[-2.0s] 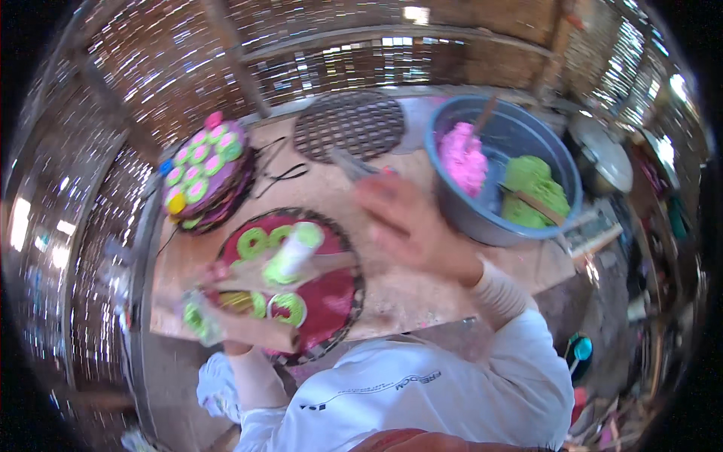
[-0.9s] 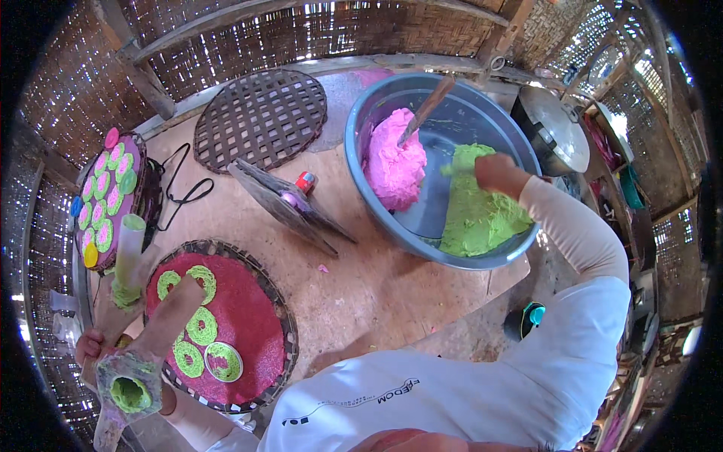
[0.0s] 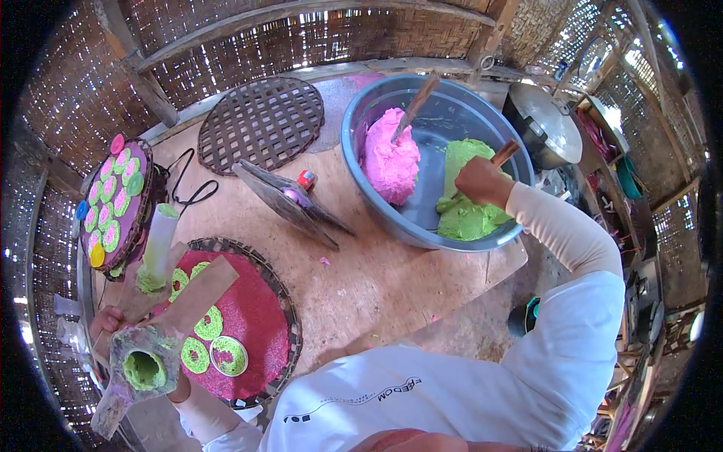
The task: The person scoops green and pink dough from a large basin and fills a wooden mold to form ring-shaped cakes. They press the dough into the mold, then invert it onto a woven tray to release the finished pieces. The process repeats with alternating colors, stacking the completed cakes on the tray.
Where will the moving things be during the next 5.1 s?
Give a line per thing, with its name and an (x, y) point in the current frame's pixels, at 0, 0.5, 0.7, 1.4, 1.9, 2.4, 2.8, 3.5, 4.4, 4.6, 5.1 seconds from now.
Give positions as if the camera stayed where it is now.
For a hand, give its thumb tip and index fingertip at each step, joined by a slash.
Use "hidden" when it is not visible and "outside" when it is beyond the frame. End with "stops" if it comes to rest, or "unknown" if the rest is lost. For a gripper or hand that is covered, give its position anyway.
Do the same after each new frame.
wooden press barrel with brass nozzle: (145, 364) (207, 322) (249, 272) (192, 277) (190, 269) (99, 316) (128, 334) (207, 389) (176, 374) (185, 361) (198, 364)
wooden press handle with white plunger: (147, 285) (200, 261) (223, 236) (166, 256) (162, 249) (208, 325) (254, 348) (206, 376) (171, 355) (182, 343) (196, 347)
wooden spatula coated in green dough: (488, 167) (498, 219) (477, 220) (256, 399) (266, 346) (473, 229) (483, 247) stops
left hand: (128, 328)/(113, 323) (207, 286)/(178, 279) (253, 253)/(218, 248) (203, 272)/(176, 256) (205, 248)/(167, 250) (121, 315)/(109, 286) (152, 337)/(135, 308) (234, 393)/(211, 378) (95, 366)/(87, 336) (109, 352)/(116, 349) (122, 349)/(137, 364)
right hand: (473, 189)/(475, 186) (478, 219)/(475, 211) (479, 210)/(473, 194) (307, 333)/(293, 318) (296, 311)/(290, 291) (457, 193)/(459, 180) (267, 300)/(222, 345) (235, 419)/(174, 337) (210, 334)/(239, 338) (214, 329)/(245, 326) (226, 340)/(253, 327)

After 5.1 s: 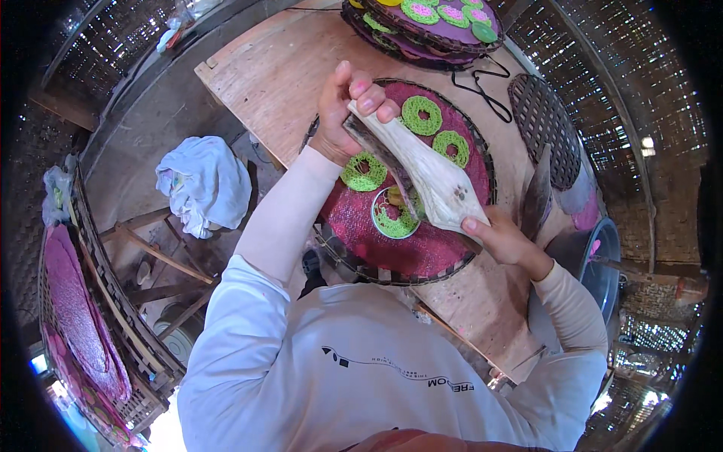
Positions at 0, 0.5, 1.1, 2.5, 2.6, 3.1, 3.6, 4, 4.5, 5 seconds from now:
wooden press barrel with brass nozzle: (409, 194) (411, 207) (421, 182) (282, 198) (280, 200) (250, 204) (246, 203) (338, 202) (344, 216) (345, 222)
wooden press handle with white plunger: (443, 190) (446, 203) (466, 153) (261, 145) (259, 144) (223, 157) (224, 154) (388, 169) (381, 195) (373, 201)
white ring mold: (395, 212) (395, 212) (395, 212) (396, 216) (397, 217) (341, 220) stops
left hand: (341, 62)/(345, 96) (343, 82)/(357, 107) (450, 205)/(454, 143) (306, 192)/(287, 158) (302, 195)/(284, 161) (270, 197)/(247, 166) (272, 200)/(248, 167) (370, 210)/(358, 151) (221, 117)/(246, 130) (245, 136)/(255, 156)
right hand: (461, 220)/(458, 231) (467, 229)/(472, 252) (516, 188)/(464, 200) (404, 241)/(405, 181) (405, 242)/(406, 179) (357, 252)/(343, 191) (363, 239)/(346, 185) (458, 238)/(405, 209) (417, 205)/(408, 233) (403, 216)/(416, 234)

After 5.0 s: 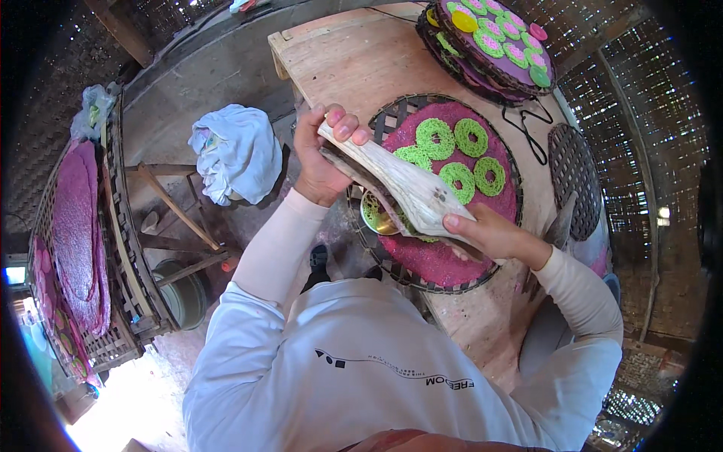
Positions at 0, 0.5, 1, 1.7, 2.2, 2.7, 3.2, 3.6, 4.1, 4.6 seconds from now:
wooden press barrel with brass nozzle: (392, 210) (376, 192) (394, 185) (295, 162) (290, 159) (338, 190) (499, 221) (445, 261) (503, 328) (544, 314)
wooden press handle with white plunger: (423, 197) (410, 184) (435, 189) (286, 118) (281, 120) (348, 143) (538, 249) (585, 363) (580, 297) (594, 271)
white ring mold: (383, 211) (383, 211) (383, 211) (386, 208) (463, 251) (451, 263) stops
left hand: (320, 105)/(326, 125) (313, 87)/(310, 115) (326, 85)/(361, 87) (330, 162)/(319, 135) (321, 152)/(315, 134) (373, 162)/(370, 139) (496, 235)/(530, 212) (425, 273)/(458, 246) (522, 322)/(557, 300) (581, 278)/(601, 252)
right hand: (445, 218)/(447, 241) (428, 216)/(453, 223) (451, 219)/(463, 231) (392, 237)/(380, 178) (454, 277)/(477, 204) (481, 266)/(524, 229) (624, 153)/(594, 134) (586, 333)/(627, 318) (612, 327)/(607, 303) (546, 380)/(549, 381)

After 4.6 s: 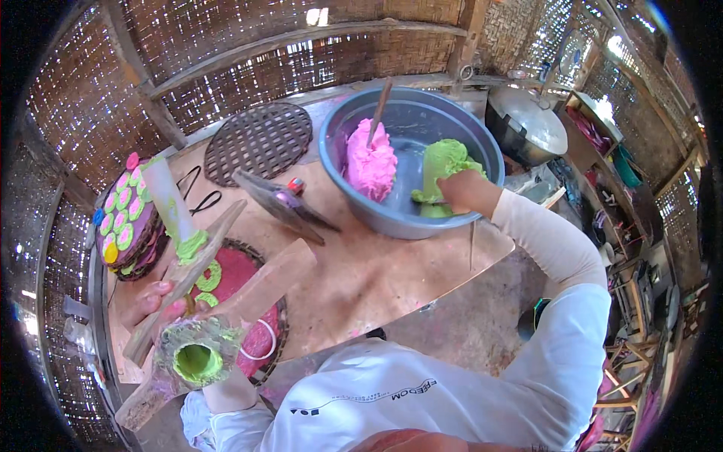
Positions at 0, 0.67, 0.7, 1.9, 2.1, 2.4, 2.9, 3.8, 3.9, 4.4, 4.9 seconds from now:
wooden press barrel with brass nozzle: (198, 356) (242, 265) (242, 265) (239, 245) (244, 239) (242, 242) (226, 264) (303, 205) (294, 211) (250, 227) (248, 205)
wooden press handle with white plunger: (190, 271) (242, 204) (243, 204) (255, 199) (259, 195) (258, 197) (243, 212) (273, 183) (262, 187) (203, 199) (210, 194)
wooden spatula coated in green dough: (454, 197) (441, 139) (442, 139) (449, 189) (456, 196) (457, 197) (446, 193) (426, 176) (409, 185) (342, 221) (329, 237)
left hand: (178, 309)/(153, 296) (234, 219)/(203, 226) (234, 220)/(203, 226) (244, 209)/(212, 214) (249, 207)/(218, 207) (246, 207)/(213, 208) (229, 223)/(198, 228) (317, 201)/(292, 185) (312, 207)/(280, 187) (256, 225)/(243, 208) (267, 192)/(229, 193)
right hand: (454, 199)/(457, 194) (441, 158)/(444, 158) (442, 159)/(445, 159) (441, 211)/(444, 210) (443, 214)/(444, 213) (443, 214)/(443, 213) (441, 210)/(443, 211) (442, 186)/(433, 175) (420, 195)/(412, 181) (344, 231)/(328, 214) (344, 243)/(340, 233)

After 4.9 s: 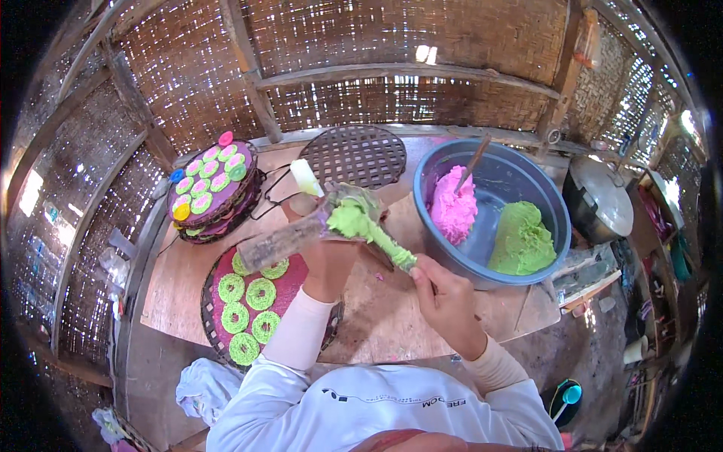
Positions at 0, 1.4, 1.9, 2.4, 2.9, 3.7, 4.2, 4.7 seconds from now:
wooden press barrel with brass nozzle: (345, 215) (272, 315) (308, 353) (291, 217) (312, 209) (252, 321) (217, 341) (226, 343)
wooden press handle with white plunger: (313, 194) (342, 265) (309, 331) (319, 212) (335, 197) (276, 305) (222, 318) (232, 324)
wooden spatula coated in green dough: (409, 263) (520, 246) stops
left hand: (365, 208)/(332, 199) (295, 321)/(274, 302) (321, 355)/(309, 344) (209, 356)/(195, 361) (228, 362)/(218, 353) (153, 279)/(156, 248) (151, 326)/(152, 298) (166, 321)/(165, 302)
right hand: (419, 272)/(418, 262) (325, 317)/(331, 224) (313, 366)/(297, 300) (323, 251)/(310, 247) (334, 233)/(324, 230) (302, 349)/(292, 326) (247, 309)/(269, 325) (254, 320)/(281, 331)

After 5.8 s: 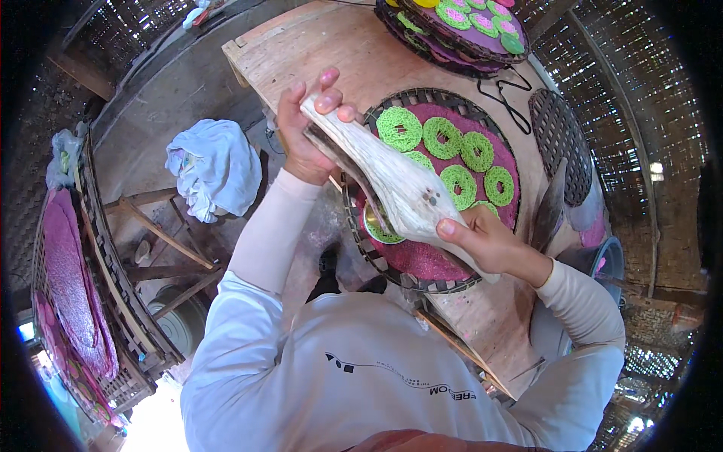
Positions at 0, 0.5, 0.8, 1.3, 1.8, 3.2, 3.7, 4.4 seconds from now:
wooden press barrel with brass nozzle: (375, 206) (428, 196) (403, 187) (269, 192) (256, 177) (266, 180) (268, 181) (337, 186)
wooden press handle with white plunger: (411, 197) (472, 196) (453, 170) (249, 133) (234, 124) (252, 127) (257, 129) (346, 129)
white ring mold: (386, 219) (386, 219) (386, 219) (386, 219) (386, 219) (386, 219) (391, 217) (439, 227)
left hand: (298, 85)/(327, 76) (353, 71)/(419, 60) (437, 206)/(441, 150) (298, 182)/(282, 156) (293, 170)/(283, 152) (307, 185)/(289, 156) (306, 185)/(291, 157) (382, 190)/(366, 153)
right hand: (439, 227)/(448, 250) (486, 235)/(472, 238) (492, 197)/(458, 210) (390, 192)/(392, 184) (386, 191)/(384, 184) (397, 215)/(378, 179) (395, 243)/(390, 178) (444, 246)/(459, 187)

